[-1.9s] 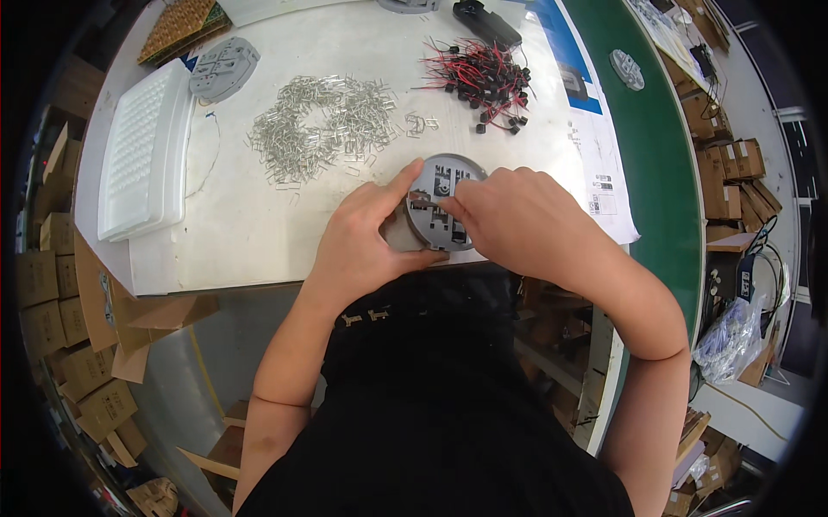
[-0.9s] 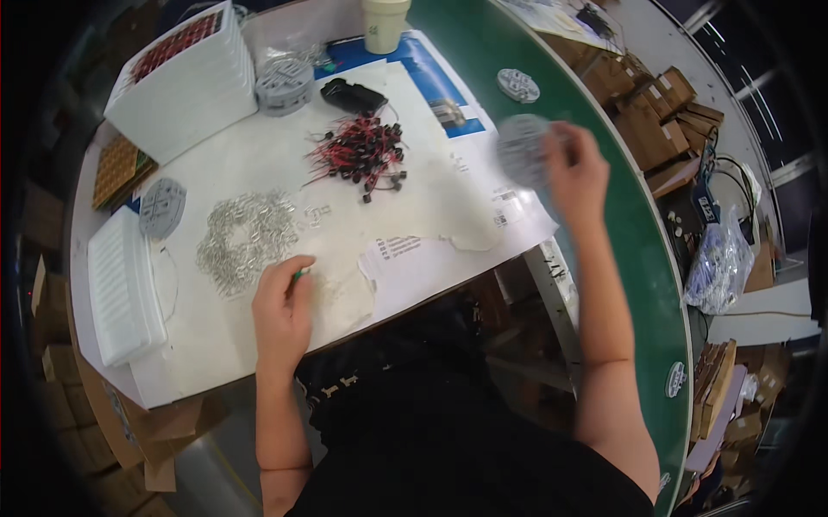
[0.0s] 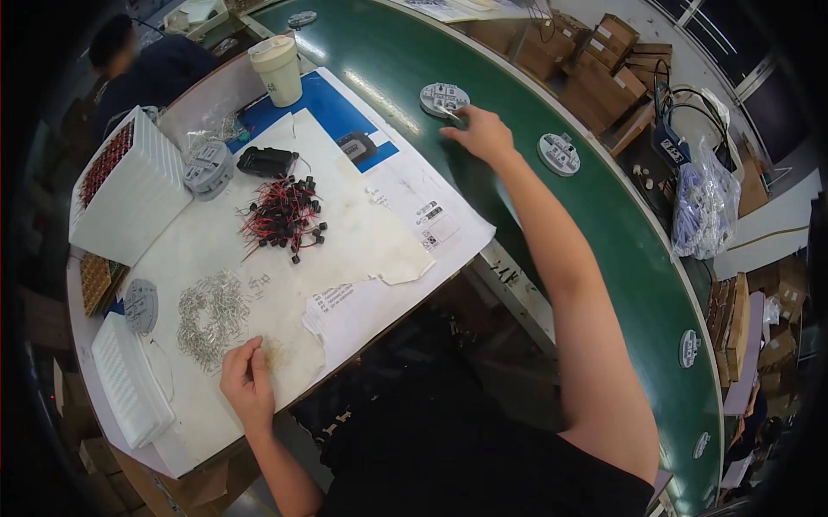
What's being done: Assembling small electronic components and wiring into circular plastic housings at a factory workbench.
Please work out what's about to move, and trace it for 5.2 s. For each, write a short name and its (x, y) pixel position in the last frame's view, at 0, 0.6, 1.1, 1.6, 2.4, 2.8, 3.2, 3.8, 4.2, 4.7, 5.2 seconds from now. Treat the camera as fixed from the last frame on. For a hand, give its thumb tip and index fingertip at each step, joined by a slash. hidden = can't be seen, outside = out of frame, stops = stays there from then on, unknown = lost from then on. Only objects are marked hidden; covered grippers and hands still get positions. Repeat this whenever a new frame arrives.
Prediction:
round gray plastic housing: (444, 100) (350, 173) (288, 338) (285, 339) (281, 341) (280, 342) (289, 337) (299, 341) (291, 340) stops
slim metal hand tool: (457, 118) (361, 175) (266, 249) (268, 239) (287, 268) (306, 301) (333, 342) (332, 351) (327, 325) (320, 277) (312, 295)
small green block: (251, 349) (248, 351) (271, 338) (272, 335) (270, 336) (270, 338) (253, 341) (285, 309) (270, 313) stops
small black component with red wires: hidden hidden hidden hidden hidden hidden hidden hidden (300, 243) (283, 300) (278, 323)
left hand: (259, 352)/(259, 342) (280, 358)/(254, 338) (313, 369)/(273, 325) (314, 367)/(274, 324) (315, 363)/(273, 322) (315, 366)/(274, 323) (287, 347)/(261, 319) (290, 315)/(283, 304) (285, 313)/(273, 295) (280, 329)/(263, 305) (271, 342)/(265, 335)
right hand: (455, 128)/(469, 118) (394, 183)/(393, 172) (283, 267)/(282, 257) (282, 274)/(289, 265) (294, 299)/(309, 290) (311, 303)/(297, 290) (329, 329)/(307, 317) (325, 337)/(308, 321) (304, 240)/(297, 228) (291, 298)/(281, 287) (286, 330)/(276, 312)

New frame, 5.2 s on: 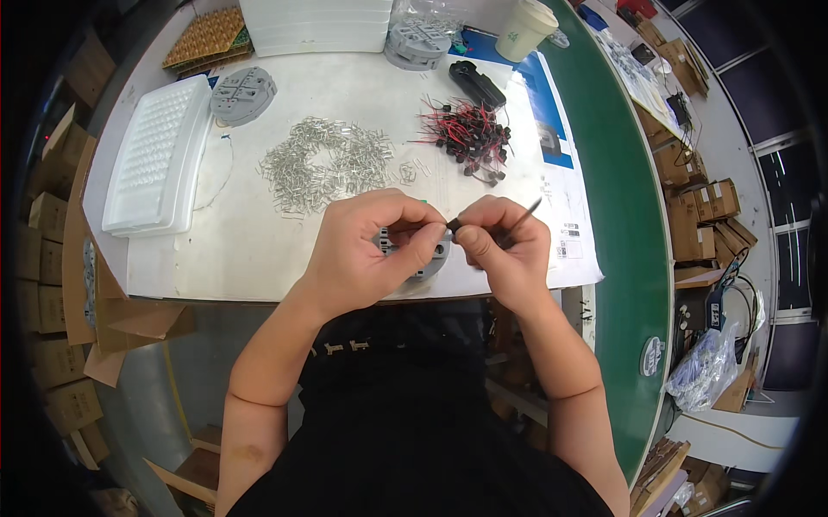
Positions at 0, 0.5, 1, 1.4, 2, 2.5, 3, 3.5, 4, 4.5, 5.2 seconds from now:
round gray plastic housing: (413, 248) (413, 248) (413, 248) (413, 248) (417, 239) (416, 240) (417, 245) (434, 233) (428, 237) stops
slim metal hand tool: (514, 227) (517, 242) (520, 249) (479, 247) (431, 246) (428, 274) (512, 215) (566, 217) (442, 243) (427, 240) (426, 239)
small black component with red wires: (454, 225) (458, 237) (467, 243) (449, 243) (436, 244) (437, 247) (438, 249) (446, 250) hidden hidden hidden
left hand: (431, 236)/(432, 225) (443, 249)/(441, 242) (432, 246)/(432, 242) (416, 242)/(409, 243) (413, 249)/(412, 238) (413, 257)/(411, 235) (420, 282)/(420, 202) (431, 273)/(445, 194) (420, 282)/(407, 207) (420, 286)/(405, 202) (418, 286)/(405, 201)
right hand: (453, 236)/(456, 213) (459, 245)/(457, 220) (463, 251)/(466, 234) (455, 254)/(452, 238) (452, 255)/(451, 245) (455, 268)/(445, 258) (510, 192)/(476, 227) (591, 195)/(532, 232) (453, 247)/(475, 252) (441, 244)/(462, 248) (435, 244)/(454, 249)

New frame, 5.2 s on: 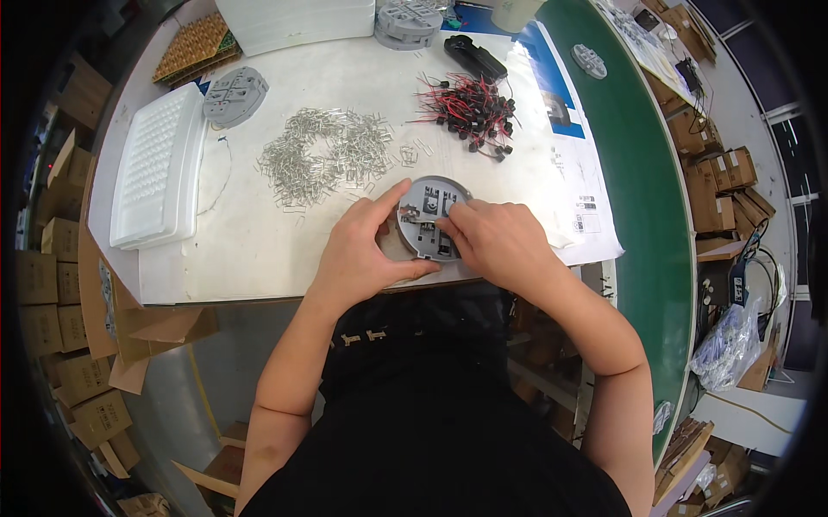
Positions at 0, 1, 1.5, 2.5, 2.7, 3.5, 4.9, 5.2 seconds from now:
round gray plastic housing: (435, 218) (435, 219) (446, 233) (434, 212) (568, 168) (709, 262) stops
round gray plastic housing: (589, 61) (589, 61) (589, 61) (589, 61) (589, 61) (619, 114) (419, 215) (419, 215)
slim metal hand tool: (433, 221) (439, 213) (441, 268) (446, 256) (533, 229) hidden hidden hidden
small green block: hidden hidden hidden hidden hidden (381, 231) (381, 177) (385, 208)
small black component with red wires: hidden hidden hidden hidden hidden hidden (425, 186) (424, 205)
left hand: (428, 271)/(408, 183) (426, 265)/(404, 184) (399, 245)/(408, 200) (393, 228)/(397, 189) (398, 216)/(408, 187) (377, 239)/(382, 219) (394, 190)/(389, 160) (409, 213)/(405, 198)
right hand: (442, 226)/(463, 230) (455, 222)/(471, 219) (436, 271)/(463, 263) (438, 261)/(456, 222) (542, 199)/(569, 159) (608, 127)/(616, 124) (435, 202)/(433, 182) (429, 210)/(428, 189)

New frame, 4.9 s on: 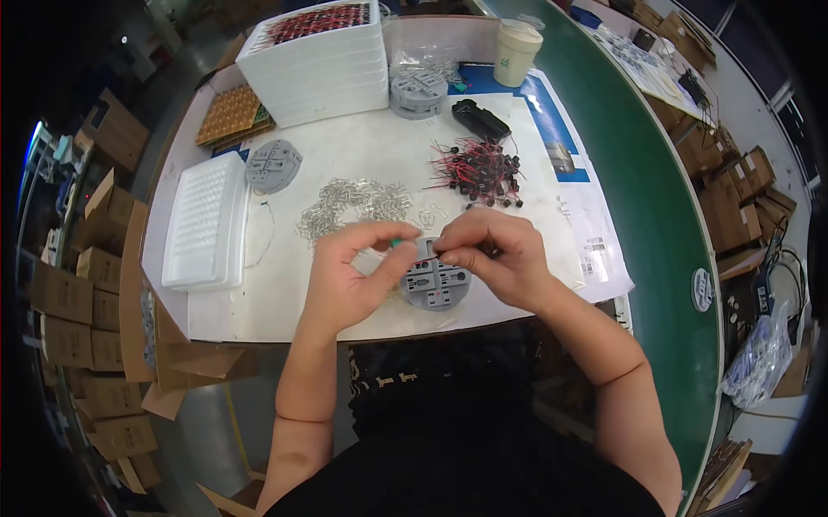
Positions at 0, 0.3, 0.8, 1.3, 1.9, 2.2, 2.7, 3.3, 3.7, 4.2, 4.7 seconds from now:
slim metal hand tool: hidden hidden (508, 265) (500, 269) (463, 267) (457, 271) (501, 233) (446, 184) (447, 184) (448, 195) (445, 258)
small green block: (396, 243) (401, 268) (411, 291) (417, 287) (426, 283) (421, 270) (425, 253) (417, 254) (399, 259) (417, 260) (417, 259)
small black component with red wires: (435, 247) (433, 264) (443, 278) (448, 273) (462, 273) (461, 274) (458, 275) (460, 276) (460, 276) (460, 276) hidden
left hand: (409, 252)/(404, 227) (422, 271)/(420, 257) (435, 291)/(430, 281) (438, 287)/(433, 277) (438, 286)/(430, 281) (434, 284)/(427, 268) (441, 275)/(433, 241) (432, 274)/(422, 244) (402, 271)/(397, 247) (419, 274)/(417, 251) (417, 272)/(415, 252)
right hand: (445, 260)/(442, 244) (439, 268)/(435, 250) (448, 280)/(448, 266) (452, 280)/(445, 265) (470, 276)/(469, 267) (472, 279)/(472, 269) (481, 220)/(469, 256) (453, 209)/(463, 207) (456, 216)/(463, 208) (450, 238)/(452, 231) (455, 265)/(443, 247)

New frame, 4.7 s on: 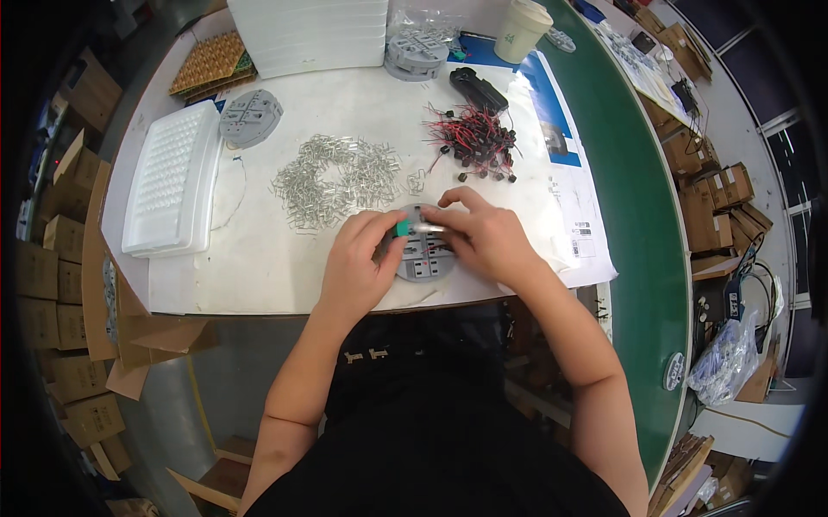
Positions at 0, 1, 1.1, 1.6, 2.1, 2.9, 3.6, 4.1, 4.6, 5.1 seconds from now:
round gray plastic housing: (422, 243) (428, 249) (429, 247) (443, 236) stops
slim metal hand tool: (431, 229) hidden hidden hidden (450, 248) (445, 249) (437, 246) (437, 247) (439, 246) (454, 236)
small green block: (402, 227) (424, 216) hidden hidden hidden hidden hidden hidden hidden hidden
left hand: (401, 242)/(400, 219) (432, 238)/(427, 202) (434, 260)/(435, 202) (435, 291)/(417, 238) (449, 290)/(427, 204) (446, 288)/(427, 203) (447, 289)/(428, 204) (443, 287)/(428, 201) (444, 288)/(427, 203) (421, 283)/(416, 211)
right hand: (441, 237)/(430, 216) (451, 249)/(464, 228) (512, 234)/(499, 215) (482, 211)/(484, 223) (465, 249)/(485, 252) (454, 250)/(474, 252) (450, 249)/(470, 253) (449, 251)/(473, 255) (447, 254)/(469, 254) (462, 256)/(480, 250)

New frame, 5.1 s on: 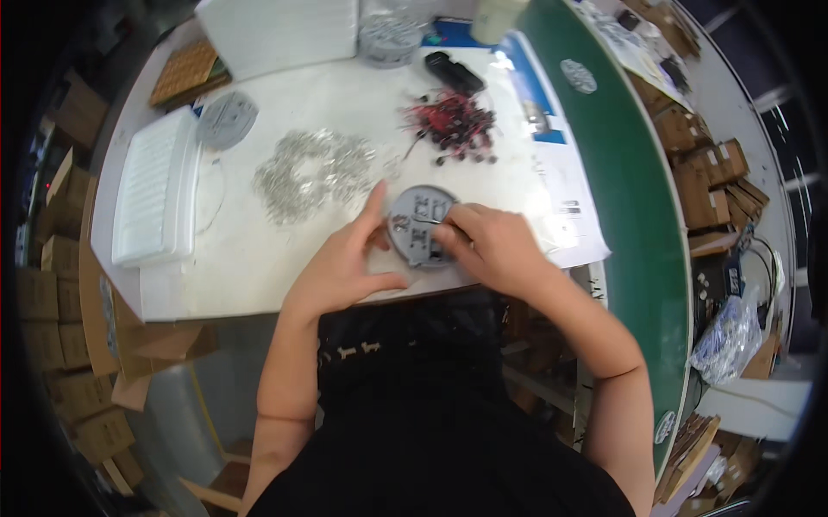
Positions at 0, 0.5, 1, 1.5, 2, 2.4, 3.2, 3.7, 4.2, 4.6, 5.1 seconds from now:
round gray plastic housing: (424, 226) (489, 188) (668, 232) stops
round gray plastic housing: (578, 75) (578, 75) (578, 75) (494, 153) (400, 245) (400, 240) (410, 242) (409, 246) (417, 250) stops
slim metal hand tool: (435, 222) hidden hidden hidden (392, 143) (403, 152) (427, 172) (425, 240) (433, 280) (447, 180) (515, 218)
small green block: hidden hidden (354, 245) (350, 232) (392, 230) (390, 228) (394, 223) (396, 219) (412, 213) (417, 215) hidden
small black component with red wires: hidden hidden hidden (438, 162) (438, 162) (438, 162) (438, 162) (438, 162) (438, 162) (438, 162) (462, 218)
left hand: (404, 272)/(394, 200) (393, 221)/(400, 199) (359, 252)/(360, 237) (373, 262)/(357, 219) (407, 289)/(397, 214) (408, 285)/(392, 208) (420, 283)/(401, 209) (416, 284)/(403, 208) (412, 227)/(409, 208) (425, 229)/(419, 211) (435, 223)/(418, 165)
right hand: (444, 242)/(462, 236) (489, 215)/(501, 173) (629, 135)/(632, 136) (535, 175)/(532, 160) (409, 164)/(404, 156) (442, 148)/(444, 139) (422, 211)/(427, 197) (429, 244)/(418, 210) (421, 273)/(424, 234) (448, 182)/(448, 161) (474, 220)/(464, 203)

